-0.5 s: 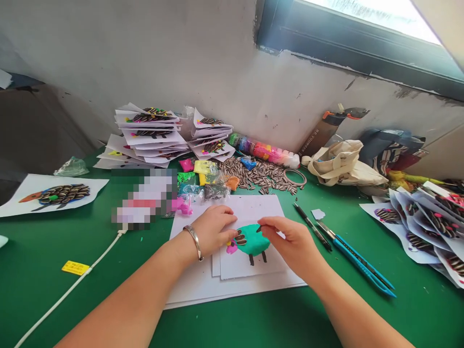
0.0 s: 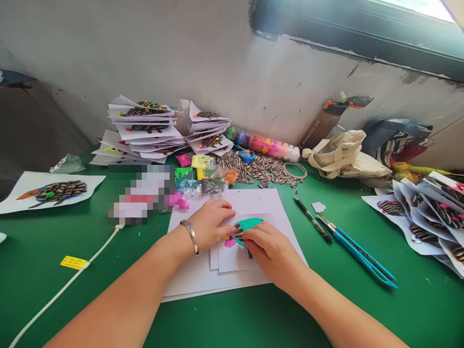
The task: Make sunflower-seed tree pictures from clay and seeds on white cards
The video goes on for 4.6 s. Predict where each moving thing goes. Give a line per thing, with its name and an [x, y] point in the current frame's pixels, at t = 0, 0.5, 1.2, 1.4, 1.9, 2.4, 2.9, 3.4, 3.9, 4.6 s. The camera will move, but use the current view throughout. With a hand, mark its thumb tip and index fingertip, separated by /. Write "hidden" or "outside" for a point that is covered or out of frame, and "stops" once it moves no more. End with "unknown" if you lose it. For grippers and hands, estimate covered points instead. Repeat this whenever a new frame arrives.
striped sunflower seed: hidden hidden hidden hidden hidden hidden hidden [250, 219] [242, 222] [240, 223]
right hand: [250, 239]/[241, 242] [249, 239]/[240, 243] [249, 239]/[242, 240] [252, 238]/[249, 247] [253, 238]/[249, 247] [261, 181]/[257, 189] [254, 178]/[250, 180] [257, 221]/[249, 220] [250, 220]/[242, 221] [248, 219]/[241, 223]

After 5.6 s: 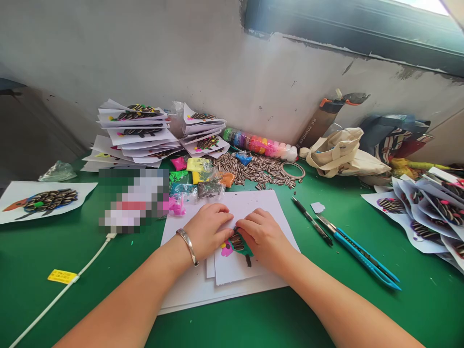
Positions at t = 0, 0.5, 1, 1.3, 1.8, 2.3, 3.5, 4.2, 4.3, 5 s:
striped sunflower seed: hidden hidden hidden hidden hidden [252, 224] [237, 232] stops
right hand: [242, 227]/[236, 231] [245, 228]/[239, 231] [242, 229]/[238, 235] [242, 228]/[238, 234] [260, 187]/[258, 192] [258, 218]/[252, 220] [245, 231]/[240, 238] stops

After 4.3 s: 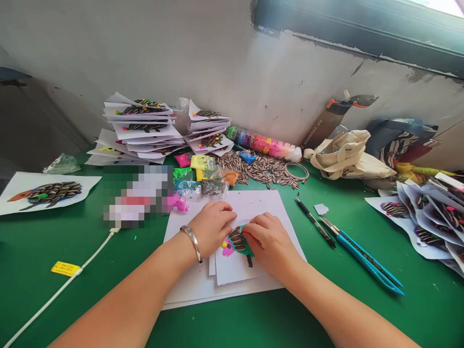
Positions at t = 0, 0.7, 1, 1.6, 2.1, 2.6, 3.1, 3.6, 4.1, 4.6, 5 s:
striped sunflower seed: hidden hidden hidden [244, 179] [259, 199] [252, 233] [248, 234] [244, 235] stops
right hand: [250, 231]/[244, 238] [250, 232]/[246, 238] [248, 233]/[244, 239] [249, 180]/[244, 180] [265, 198]/[257, 199] [260, 230]/[255, 235] [259, 236]/[248, 237] [252, 233]/[244, 237] [250, 234]/[243, 239] [254, 235]/[249, 242] [254, 236]/[249, 242]

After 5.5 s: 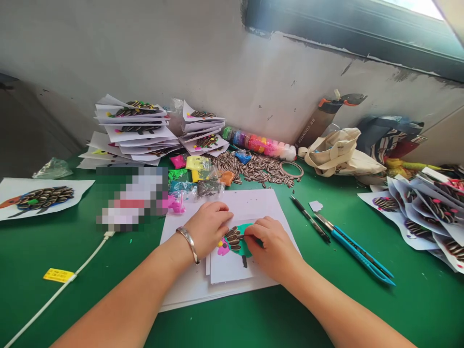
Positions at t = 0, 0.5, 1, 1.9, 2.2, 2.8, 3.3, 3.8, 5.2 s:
striped sunflower seed: hidden hidden hidden [251, 226] [244, 234] [243, 233] [242, 231] [243, 234] hidden
right hand: [252, 235]/[246, 240] [250, 236]/[244, 242] [256, 201]/[249, 206] [261, 225]/[253, 226] [253, 236]/[243, 238] [252, 233]/[243, 237] [251, 235]/[242, 236] [253, 235]/[247, 243] [256, 180]/[254, 185]

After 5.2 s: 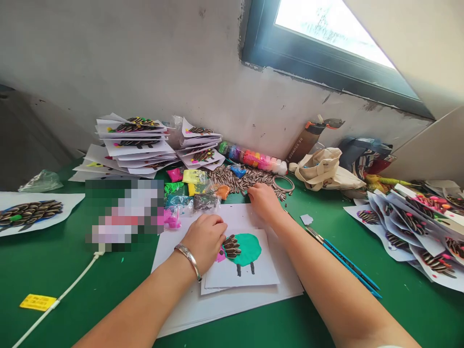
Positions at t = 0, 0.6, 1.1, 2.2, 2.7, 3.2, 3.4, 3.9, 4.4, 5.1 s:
striped sunflower seed: hidden [260, 239] [245, 254] [239, 255] [240, 255] [241, 256] [241, 255] hidden hidden hidden
right hand: [251, 194]/[249, 199] [265, 238]/[258, 235] [252, 255]/[244, 257] [247, 256]/[240, 264] [250, 256]/[245, 264] [251, 257]/[247, 265] [251, 256]/[247, 266] [263, 239]/[258, 245] [273, 193]/[263, 192] [269, 197]/[263, 199]

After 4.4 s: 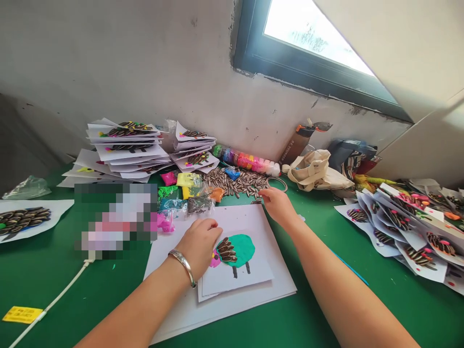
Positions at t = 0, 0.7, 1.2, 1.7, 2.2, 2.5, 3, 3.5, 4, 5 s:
striped sunflower seed: hidden hidden hidden [254, 238] [235, 264] stops
right hand: [266, 195]/[257, 194] [263, 199]/[257, 201] [248, 197]/[250, 193] [261, 235]/[256, 239] [245, 269]/[236, 270] [244, 267]/[235, 270] [245, 270]/[235, 276] [245, 266]/[238, 265] [244, 264]/[240, 272] [253, 200]/[250, 204]

